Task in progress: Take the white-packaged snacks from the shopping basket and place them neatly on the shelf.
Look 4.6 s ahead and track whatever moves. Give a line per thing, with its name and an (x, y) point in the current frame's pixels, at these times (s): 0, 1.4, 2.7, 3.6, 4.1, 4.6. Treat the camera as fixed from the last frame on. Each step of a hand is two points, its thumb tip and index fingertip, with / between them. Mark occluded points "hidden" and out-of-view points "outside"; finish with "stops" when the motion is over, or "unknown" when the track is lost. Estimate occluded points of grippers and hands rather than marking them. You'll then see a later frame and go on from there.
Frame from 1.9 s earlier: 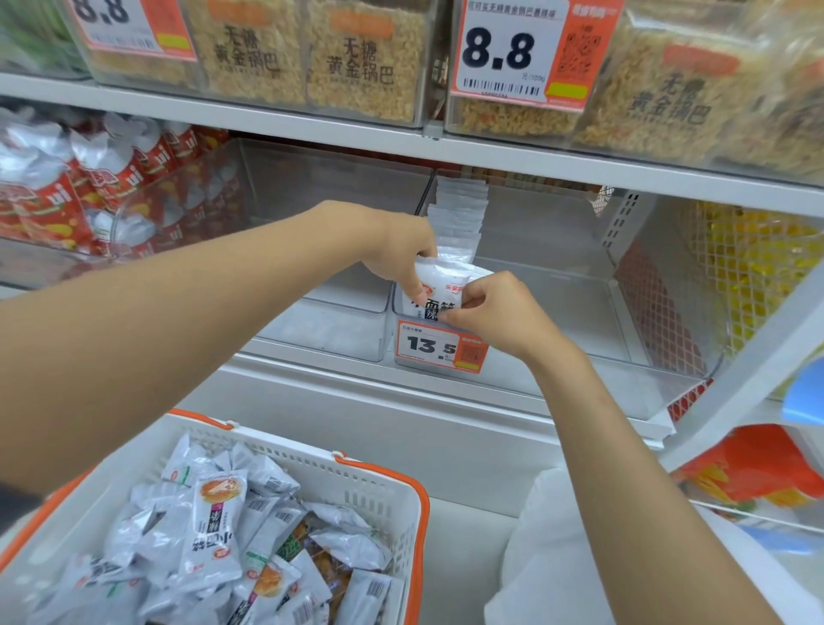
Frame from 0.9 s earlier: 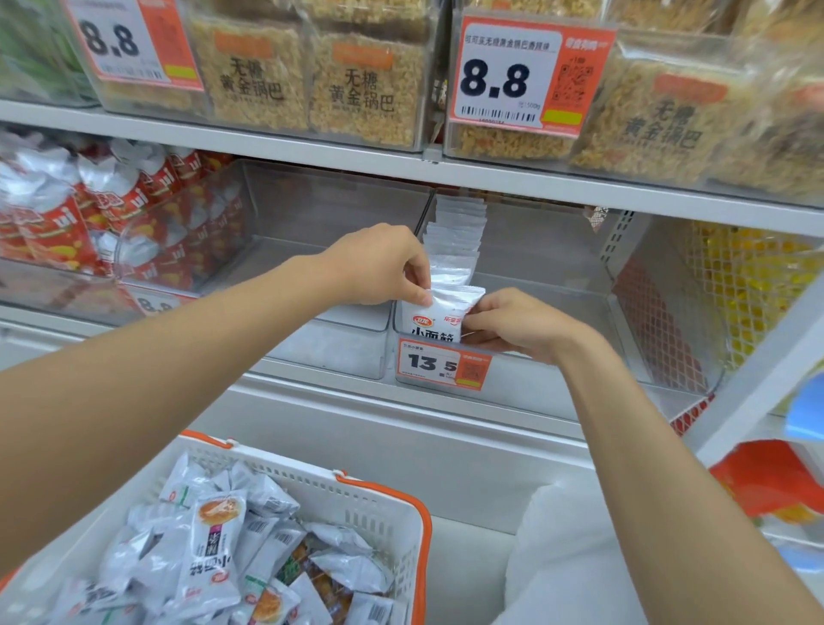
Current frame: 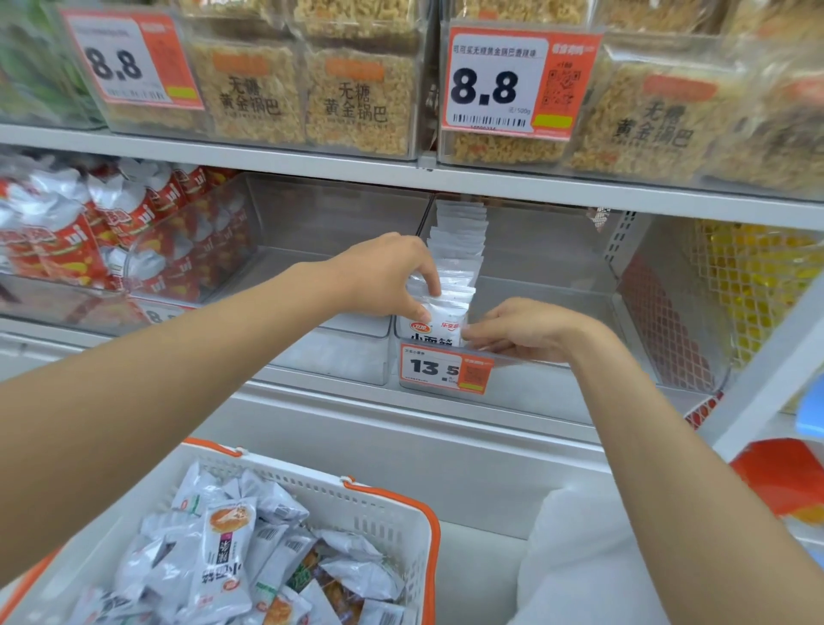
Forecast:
white snack packet: (348, 545) (348, 545) (348, 545) (348, 545) (348, 545) (331, 542)
left hand: (433, 319)/(440, 295) (444, 265)/(439, 237) (463, 254)/(445, 250) (366, 317)/(373, 330) (285, 527)/(281, 543) (277, 536)/(278, 540)
right hand: (457, 334)/(457, 344) (472, 299)/(439, 359) (505, 272)/(473, 301) (463, 328)/(473, 338) (363, 556)/(368, 544) (360, 550)/(358, 549)

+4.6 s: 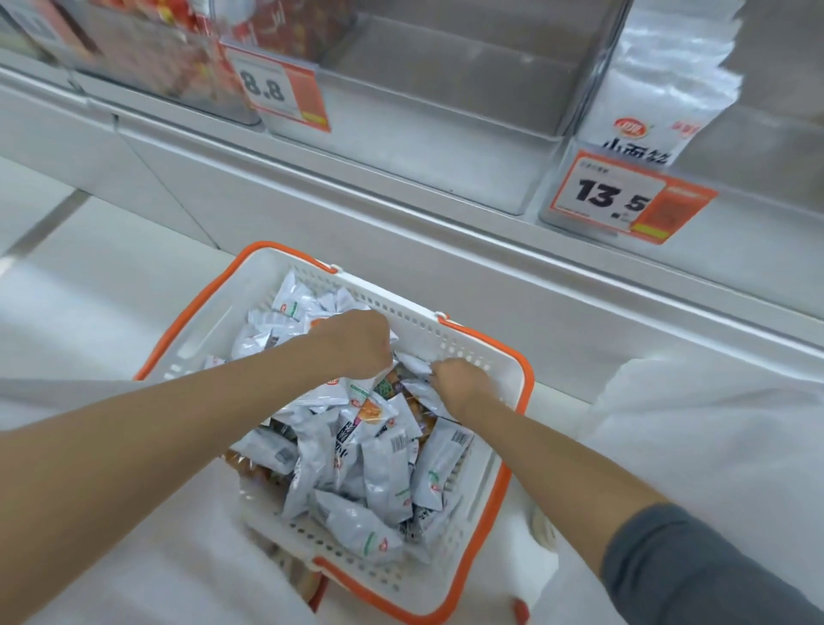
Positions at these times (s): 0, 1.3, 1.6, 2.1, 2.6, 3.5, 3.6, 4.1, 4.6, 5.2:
white snack packet: (416, 366) (534, 217) (781, 103) (781, 60) (728, 33) (726, 29) (728, 29) (760, 8) stops
left hand: (380, 350)/(379, 354) (531, 310)/(526, 276) (680, 185)/(640, 111) outside outside outside outside outside (463, 281)/(450, 278) (363, 359)/(371, 359)
right hand: (443, 379)/(439, 377) (584, 188)/(576, 198) (726, 166)/(729, 147) (746, 89)/(754, 86) (708, 78)/(706, 70) (690, 87)/(718, 84) (694, 85)/(726, 85) (803, 68)/(794, 65) (515, 307)/(507, 305) (412, 418)/(421, 425)

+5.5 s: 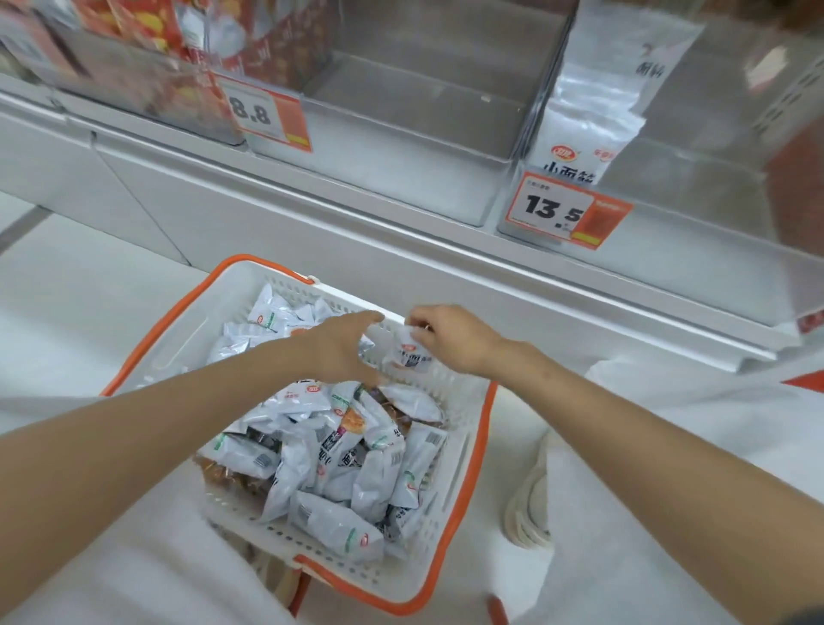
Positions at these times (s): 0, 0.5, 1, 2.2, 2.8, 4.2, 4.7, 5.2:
white snack packet: (397, 349) (478, 289) (571, 199) (637, 95) (637, 94) (662, 72) stops
white snack packet: (377, 474) (377, 474) (377, 474) (377, 474) (377, 474) (377, 474) (390, 388) (469, 327)
left hand: (384, 381)/(386, 320) (473, 337)/(470, 328) (553, 238)/(533, 210) (644, 31)/(649, 26) (664, 42)/(652, 22) (380, 358)/(368, 364) (365, 386)/(350, 364) (446, 371)/(453, 348)
right hand: (418, 331)/(417, 344) (513, 236)/(499, 238) (589, 218)/(582, 211) (623, 123)/(646, 111) (601, 122)/(605, 135) (417, 437)/(411, 420) (405, 371)/(428, 382) (504, 274)/(495, 297)

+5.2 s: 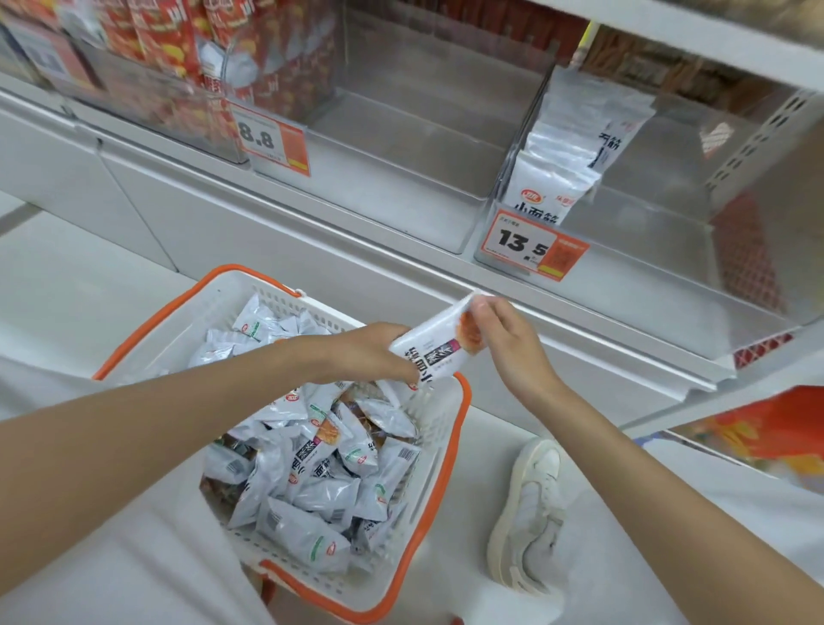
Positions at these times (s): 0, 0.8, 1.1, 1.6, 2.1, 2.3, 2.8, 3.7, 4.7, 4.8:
white snack packet: (440, 341) (458, 312) (500, 274) (630, 199) (609, 162) (604, 164) (598, 159) (619, 141) stops
left hand: (420, 384)/(428, 363) (446, 302)/(445, 285) (490, 249)/(477, 226) (633, 108)/(603, 98) (613, 93)/(636, 83) (607, 103)/(602, 119) (600, 105)/(591, 120) (543, 171)/(542, 160) (320, 360)/(329, 361) (321, 361)/(331, 363)
right hand: (477, 297)/(468, 318) (489, 322)/(489, 296) (495, 296)/(489, 293) (639, 193)/(608, 223) (614, 165)/(609, 179) (565, 191)/(596, 183) (600, 176)/(601, 174) (588, 206)/(587, 194) (410, 455)/(409, 430) (410, 448)/(406, 432)

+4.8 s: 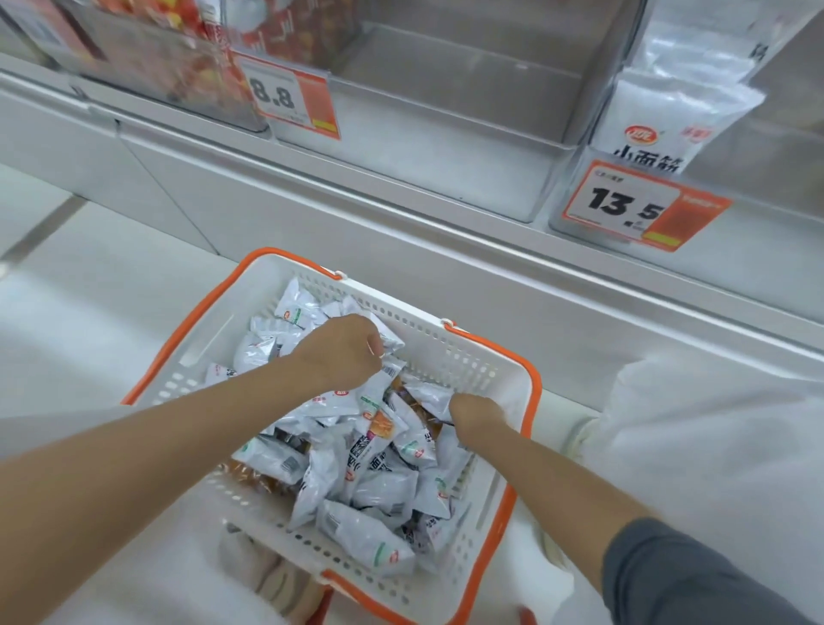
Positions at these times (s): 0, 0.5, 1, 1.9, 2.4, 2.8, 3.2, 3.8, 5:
white snack packet: (431, 398) (471, 355) (481, 299) (570, 259) (742, 136) outside (735, 77) (745, 72) (766, 57)
left hand: (368, 356)/(380, 357) (443, 274)/(429, 299) (428, 224)/(417, 281) (548, 300)/(556, 252) (704, 222)/(686, 163) outside outside outside/(727, 13) (405, 352)/(407, 346)
right hand: (469, 437)/(463, 418) (528, 369)/(514, 383) (538, 272)/(508, 323) (587, 193)/(628, 249) (738, 174)/(713, 162) outside (681, 115)/(717, 97) (666, 123)/(689, 129) (432, 448)/(459, 447)

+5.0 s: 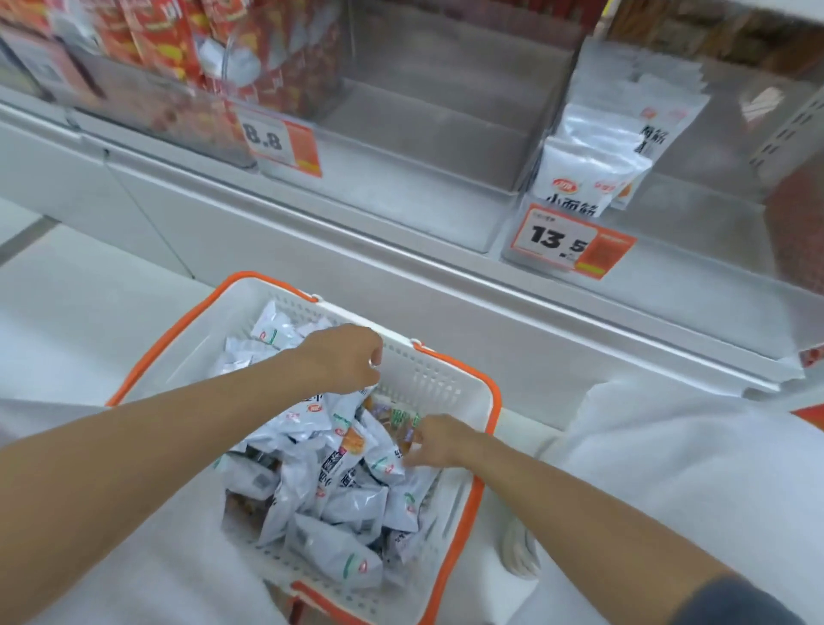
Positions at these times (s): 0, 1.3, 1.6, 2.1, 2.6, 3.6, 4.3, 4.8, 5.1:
white snack packet: (384, 451) (488, 308) (486, 308) (499, 259) (761, 137) (642, 165) (644, 154) (642, 161) (651, 156)
left hand: (377, 367)/(378, 362) (504, 348)/(502, 340) (479, 358)/(469, 347) (505, 307)/(493, 298) (643, 109)/(644, 93) (657, 98)/(655, 103) (650, 89)/(650, 99) (659, 89)/(647, 102) (660, 74)/(644, 70)
right hand: (401, 462)/(427, 460) (514, 225)/(535, 273) (513, 225)/(517, 268) (518, 226)/(517, 228) (795, 114)/(794, 122) (624, 190)/(641, 188) (627, 183)/(636, 184) (621, 192)/(641, 186) (675, 173)/(685, 166)

